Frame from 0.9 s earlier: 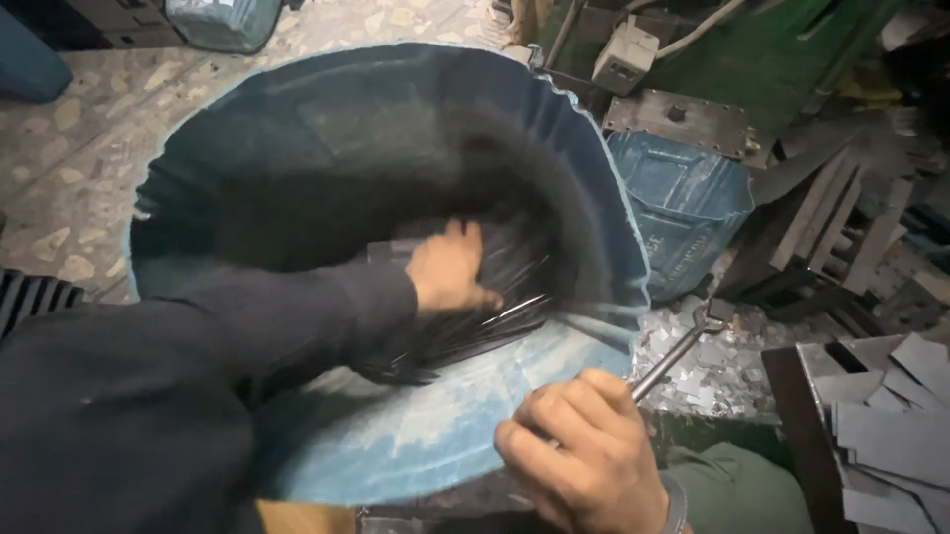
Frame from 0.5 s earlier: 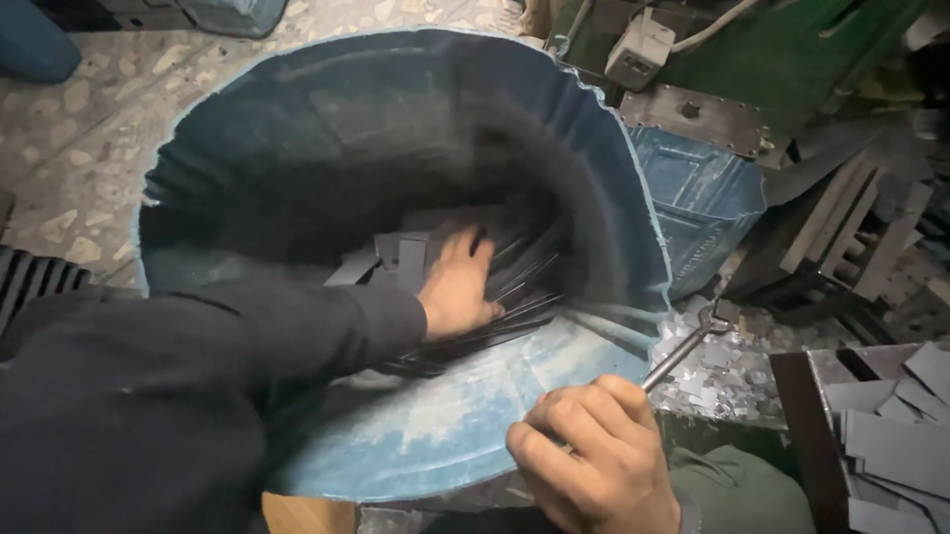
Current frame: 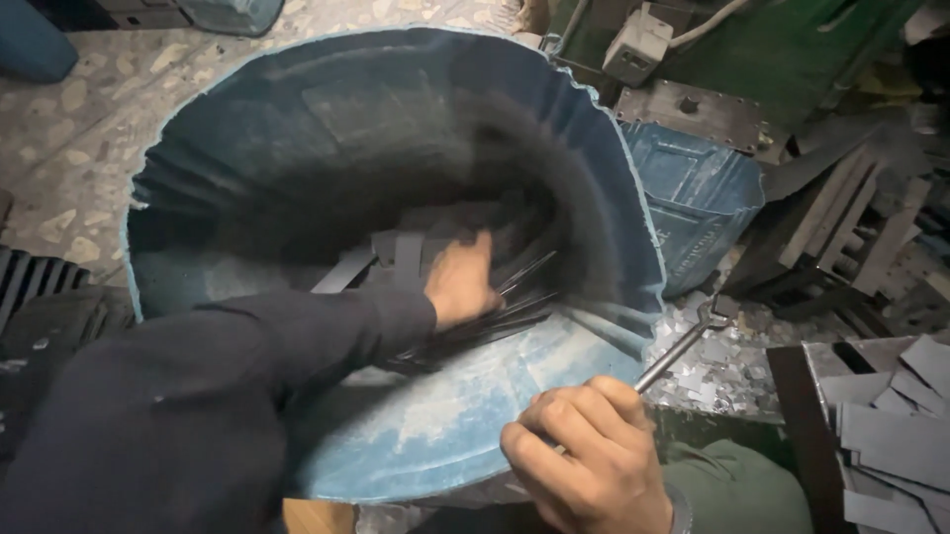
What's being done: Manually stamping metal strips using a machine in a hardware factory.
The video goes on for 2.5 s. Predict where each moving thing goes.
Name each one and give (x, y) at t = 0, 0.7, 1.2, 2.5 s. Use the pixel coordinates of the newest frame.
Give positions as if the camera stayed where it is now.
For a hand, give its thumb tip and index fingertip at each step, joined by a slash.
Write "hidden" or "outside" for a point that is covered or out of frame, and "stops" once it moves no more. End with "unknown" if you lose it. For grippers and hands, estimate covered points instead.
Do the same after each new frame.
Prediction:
bunch of dark metal strips: (497, 297) (511, 287) (515, 277) (504, 281)
left hand: (496, 306)/(483, 252) (513, 319)/(502, 242) (514, 300)/(507, 244) (507, 297)/(500, 275)
right hand: (506, 434)/(511, 434) (509, 440)/(516, 445) (530, 425)/(529, 448) (503, 457)/(509, 447)

